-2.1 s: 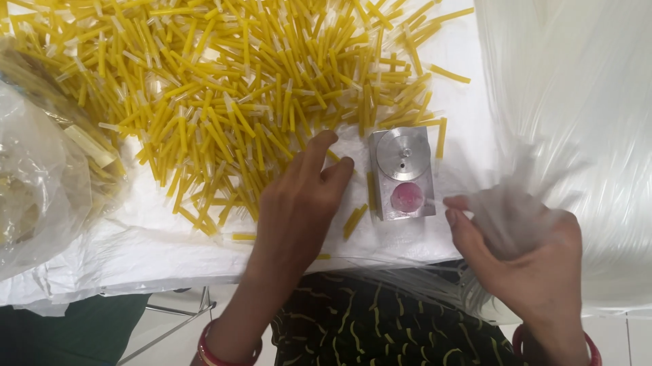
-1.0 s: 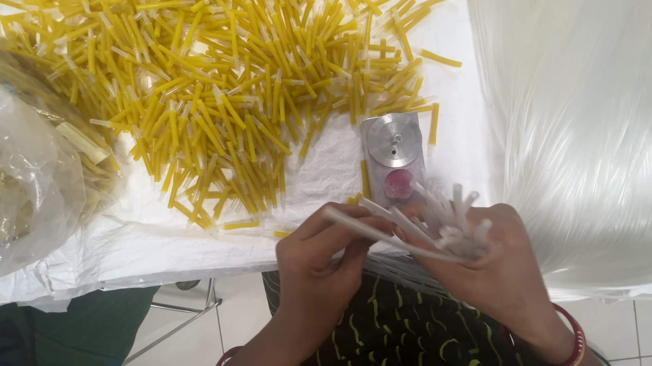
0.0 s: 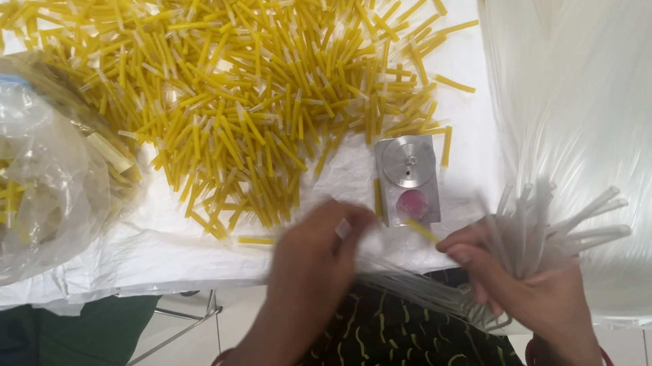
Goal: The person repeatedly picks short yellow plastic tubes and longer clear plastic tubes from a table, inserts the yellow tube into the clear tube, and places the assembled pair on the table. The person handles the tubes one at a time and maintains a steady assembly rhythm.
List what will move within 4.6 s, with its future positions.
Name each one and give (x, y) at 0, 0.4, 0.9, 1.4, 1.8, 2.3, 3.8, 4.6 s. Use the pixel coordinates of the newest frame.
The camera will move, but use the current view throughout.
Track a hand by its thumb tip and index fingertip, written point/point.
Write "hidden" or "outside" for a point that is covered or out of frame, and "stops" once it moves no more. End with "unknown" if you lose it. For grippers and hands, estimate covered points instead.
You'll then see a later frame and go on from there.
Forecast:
bundle of long clear plastic tubes: (528, 249) (480, 241) (464, 242) (487, 232) (515, 272) (514, 270) (532, 229) (570, 271)
short yellow plastic tube: (423, 232) (401, 270) (393, 280) (393, 280) (393, 280) (393, 280) hidden hidden
short yellow plastic tube: (322, 160) (331, 159) (392, 246) (389, 231) (402, 241) (401, 244) hidden hidden
left hand: (365, 223)/(362, 217) (329, 170)/(317, 172) (398, 252)/(397, 238) (380, 239)/(384, 221) (399, 249)/(399, 230) (400, 249)/(398, 235) (469, 315)/(432, 252) (461, 277)/(470, 266)
right hand: (453, 254)/(451, 241) (441, 257)/(449, 259) (419, 263)/(414, 242) (441, 228)/(452, 207) (436, 251)/(440, 239) (426, 250)/(430, 241) (499, 200)/(463, 217) (554, 233)/(510, 225)

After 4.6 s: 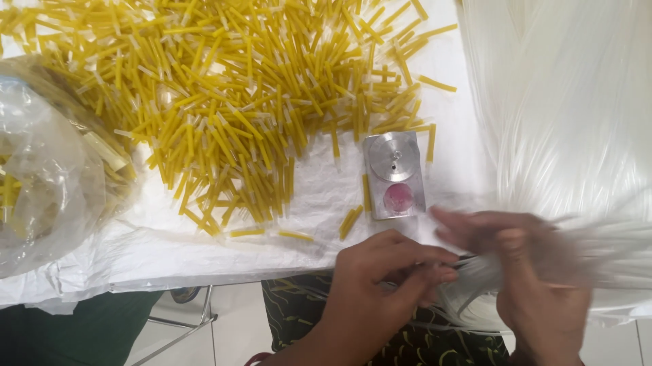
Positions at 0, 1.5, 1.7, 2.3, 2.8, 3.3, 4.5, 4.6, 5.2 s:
bundle of long clear plastic tubes: (540, 259) (451, 246) (456, 227) (433, 263) (461, 212) (504, 237) (462, 244) (459, 239) (456, 262)
short yellow plastic tube: (335, 143) hidden (392, 220) hidden hidden hidden hidden hidden hidden
short yellow plastic tube: hidden (301, 172) (301, 172) (301, 172) (300, 174) (389, 222) hidden hidden hidden
left hand: (440, 270)/(449, 260) (377, 234)/(386, 217) (377, 229)/(387, 214) (386, 261)/(390, 248) (301, 187)/(309, 182) (389, 230)/(390, 211) (382, 238)/(390, 221) (379, 239)/(389, 224) (386, 282)/(387, 264)
right hand: (524, 224)/(485, 219) (412, 247)/(405, 210) (409, 234)/(403, 214) (404, 285)/(397, 265) (434, 214)/(433, 201) (433, 238)/(432, 222) (418, 240)/(397, 224) (406, 247)/(397, 220) (441, 235)/(426, 241)

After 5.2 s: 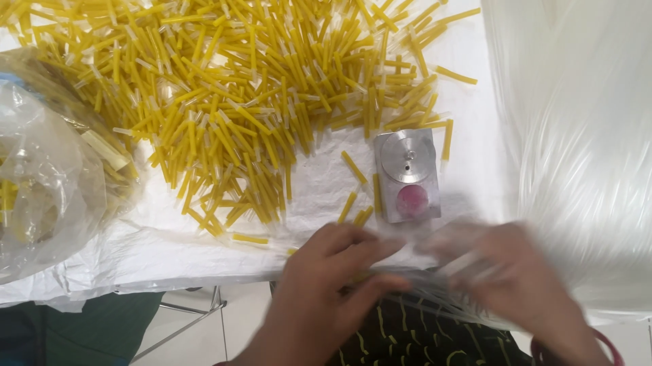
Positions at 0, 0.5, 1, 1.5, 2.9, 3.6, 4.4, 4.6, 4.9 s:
bundle of long clear plastic tubes: (471, 262) (555, 226) (477, 247) (522, 221) (465, 248) (547, 205) (568, 198) (564, 192) (566, 192)
short yellow plastic tube: hidden (379, 246) (379, 246) (379, 246) (379, 246) (379, 246) (328, 233) (323, 236) (320, 234)
short yellow plastic tube: (354, 168) (348, 162) (421, 233) (373, 208) hidden hidden hidden hidden hidden
left hand: (396, 285)/(398, 267) (341, 177)/(352, 166) (402, 241)/(402, 223) (362, 234)/(367, 224) (384, 247)/(400, 233) (455, 340)/(442, 269) (470, 317)/(489, 297) (457, 295)/(477, 284) (464, 308)/(456, 302)
right hand: (456, 234)/(439, 239) (483, 219)/(481, 214) (431, 252)/(413, 229) (463, 211)/(466, 202) (424, 241)/(423, 262) (483, 194)/(459, 212) (513, 176)/(483, 173) (519, 166)/(486, 165) (518, 172)/(487, 169)

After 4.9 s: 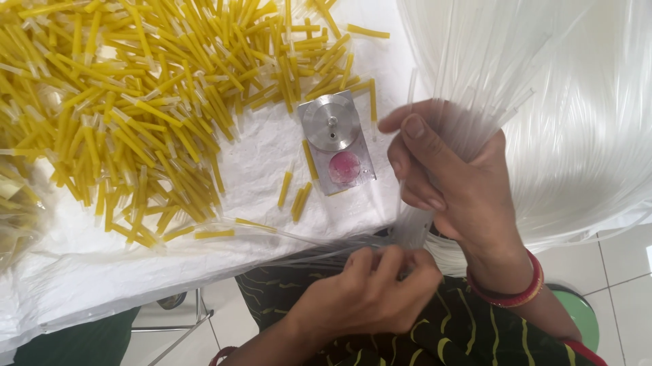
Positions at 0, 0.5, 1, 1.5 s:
bundle of long clear plastic tubes: (469, 132) (440, 170) (465, 170) (454, 170)
short yellow plastic tube: (256, 225) (266, 234) (268, 240) (268, 240)
left hand: (406, 265)/(397, 262) (353, 265)/(357, 237) (201, 81)/(198, 47) (218, 145)/(229, 118)
right hand: (415, 120)/(390, 124) (386, 172)/(373, 185) (402, 170)/(397, 165) (395, 178)/(397, 167)

